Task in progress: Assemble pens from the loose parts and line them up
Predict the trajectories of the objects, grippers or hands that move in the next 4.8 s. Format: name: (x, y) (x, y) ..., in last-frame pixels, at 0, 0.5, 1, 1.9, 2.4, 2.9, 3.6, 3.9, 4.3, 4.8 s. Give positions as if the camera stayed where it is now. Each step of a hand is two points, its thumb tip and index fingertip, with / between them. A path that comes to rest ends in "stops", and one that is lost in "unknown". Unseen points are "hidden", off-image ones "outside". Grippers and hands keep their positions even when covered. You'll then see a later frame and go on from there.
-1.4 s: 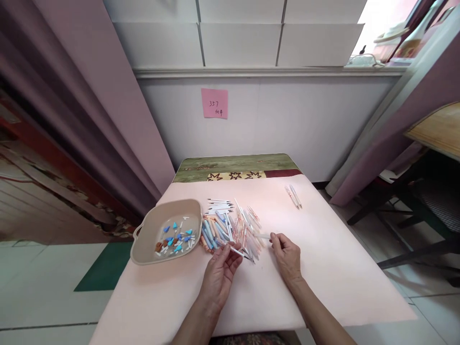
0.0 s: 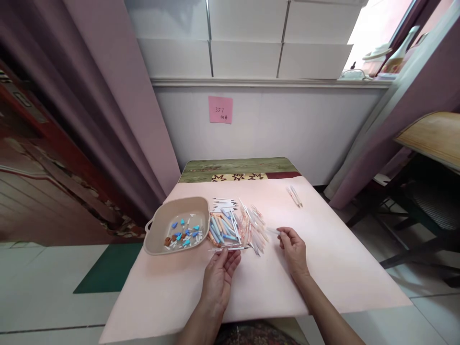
translucent pink pen barrel: (218, 250) (213, 253) (220, 250) (221, 251) (221, 249) (219, 250) (227, 252) stops
white pen refill: (233, 249) (228, 250) (236, 251) (237, 251) (238, 252) (236, 252) (243, 256) hidden hidden hidden
pale gray pen grip section: (273, 231) (265, 240) (265, 245) (268, 254) (265, 256) (264, 258) (257, 259) (254, 260) stops
left hand: (228, 250)/(228, 248) (222, 252)/(223, 250) (233, 250)/(231, 247) (231, 251)/(231, 248) (234, 249)/(233, 247) (232, 249)/(231, 248) (242, 252)/(241, 252) (242, 253)/(241, 254) stops
right hand: (282, 232)/(279, 231) (271, 243)/(270, 239) (273, 243)/(269, 244) (271, 256)/(268, 251) (268, 259)/(265, 253) (268, 263)/(263, 257) (261, 264)/(259, 257) (262, 260)/(259, 266) (258, 265)/(260, 257) (260, 265)/(258, 270)

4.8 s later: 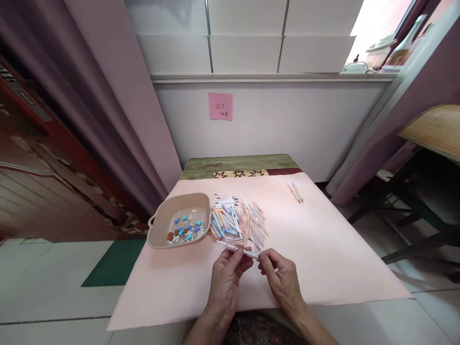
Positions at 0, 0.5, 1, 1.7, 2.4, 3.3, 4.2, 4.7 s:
translucent pink pen barrel: (230, 246) (232, 247) (233, 251) (229, 247) (211, 216) (209, 200) (205, 204) (179, 207)
white pen refill: hidden hidden hidden hidden hidden (226, 207) (226, 212) (265, 219)
pale gray pen grip section: (254, 256) (255, 259) (257, 256) (250, 255) (235, 222) (239, 209) (248, 207) (277, 227)
left hand: (243, 249)/(242, 248) (246, 251)/(245, 248) (243, 252)/(243, 252) (244, 248)/(242, 247) (223, 215)/(222, 214) (219, 199)/(218, 199) (218, 204)/(216, 205) (188, 208)/(190, 203)
right hand: (259, 258)/(257, 263) (262, 257)/(258, 272) (259, 261)/(260, 261) (255, 255)/(256, 266) (239, 215)/(238, 228) (235, 199)/(235, 210) (241, 204)/(238, 206) (271, 221)/(274, 229)

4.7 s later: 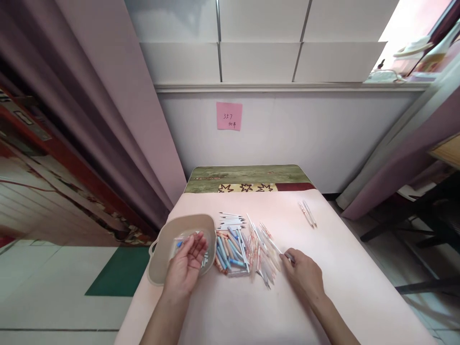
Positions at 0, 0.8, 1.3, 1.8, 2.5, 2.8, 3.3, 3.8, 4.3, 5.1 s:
translucent pink pen barrel: (184, 240) (168, 246) (169, 250) (171, 247) (194, 252) (212, 252) (234, 255) (240, 244) (245, 245) (254, 246)
white pen refill: (276, 247) (278, 253) stops
pale gray pen grip section: (290, 259) (292, 269) (293, 275) stops
small white pen clicker: hidden hidden hidden hidden (213, 243) (218, 252) hidden hidden hidden hidden
left hand: (194, 239)/(197, 234) (172, 248)/(175, 244) (183, 248)/(180, 248) (178, 249)/(179, 244) (200, 248)/(203, 248) (217, 252)/(217, 252) (237, 253)/(238, 255) (241, 246)/(242, 246) (243, 245)/(245, 245) (252, 248)/(255, 245)
right hand: (285, 255)/(288, 265) (252, 259)/(253, 262) (210, 259)/(208, 257) (190, 262)/(190, 260) (215, 249)/(214, 248) (223, 255)/(219, 252) (249, 256)/(245, 248) (301, 267)/(300, 270) (299, 278)/(299, 281) (292, 262)/(290, 264)

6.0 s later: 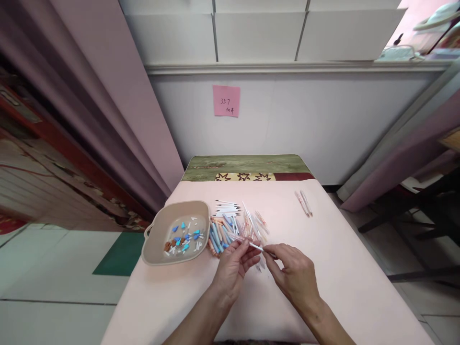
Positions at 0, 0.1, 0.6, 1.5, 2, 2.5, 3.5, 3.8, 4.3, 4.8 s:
translucent pink pen barrel: (241, 240) (243, 240) (230, 230) (225, 232) (228, 232) (232, 232) (232, 232) (239, 235) (238, 236) (242, 238)
white pen refill: (255, 246) (255, 247) (242, 233) (241, 234) (244, 235) (248, 236) (248, 236) hidden hidden hidden
pale gray pen grip section: (283, 260) (283, 260) (283, 260) (281, 240) (280, 243) (274, 242) (273, 245) (263, 245) (260, 245) (259, 246)
left hand: (250, 240)/(250, 242) (252, 241)/(251, 244) (234, 232)/(236, 229) (234, 233)/(235, 231) (235, 233)/(236, 230) (239, 233)/(240, 232) (240, 232)/(240, 231) (248, 237)/(248, 237) (248, 237)/(249, 239) (250, 239)/(252, 240)
right hand: (268, 253)/(262, 251) (265, 253)/(259, 247) (293, 251)/(293, 249) (280, 241)/(282, 237) (274, 243)/(277, 240) (269, 244)/(272, 240) (267, 246)/(271, 244) (262, 248)/(265, 245) (261, 252)/(265, 240) (265, 251)/(266, 258)

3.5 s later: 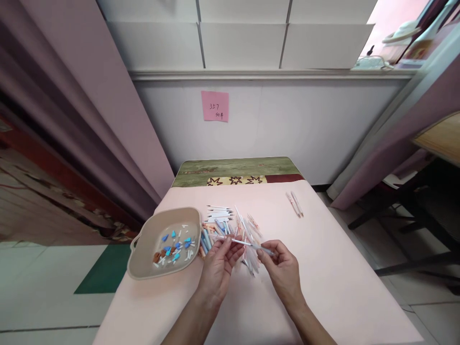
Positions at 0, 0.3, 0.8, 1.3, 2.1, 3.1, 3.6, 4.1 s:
translucent pink pen barrel: (223, 239) (229, 242) (229, 243) (232, 244) (235, 246) (245, 256) (286, 199) (287, 200)
pale gray pen grip section: (264, 249) (254, 250) (252, 250) (250, 251) (252, 256) (252, 264) (292, 210) (293, 212)
left hand: (231, 239)/(232, 238) (239, 243)/(240, 243) (239, 243)/(240, 245) (242, 244)/(243, 245) (243, 246)/(244, 247) (249, 249)/(245, 252) (245, 275)/(242, 274) (236, 289)/(235, 290)
right hand: (259, 251)/(262, 249) (254, 253)/(257, 250) (253, 258)/(257, 244) (257, 257)/(258, 263) (255, 262)/(255, 264) (255, 269)/(253, 270) (295, 212)/(296, 213) (275, 225)/(278, 233)

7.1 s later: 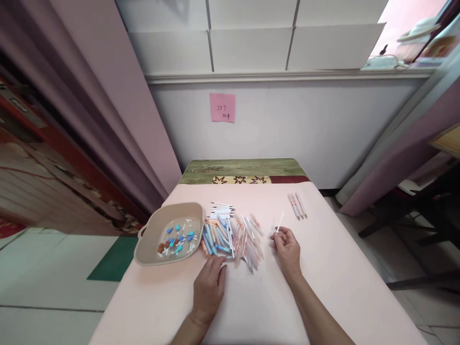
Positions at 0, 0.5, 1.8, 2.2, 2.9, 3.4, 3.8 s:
white pen refill: (280, 223) (271, 225) (266, 226) (266, 226) (264, 230) (270, 227) (260, 215)
left hand: (223, 267)/(227, 261) (224, 267)/(226, 253) (219, 256)/(222, 251) (221, 252)/(227, 248) (236, 234)/(235, 235) (234, 236)/(236, 236) (272, 274)/(272, 259)
right hand: (275, 233)/(277, 231) (270, 235)/(270, 236) (269, 237)/(268, 239) (269, 237)/(268, 239) (276, 233)/(276, 236) (278, 233)/(278, 230) (269, 220)/(267, 221)

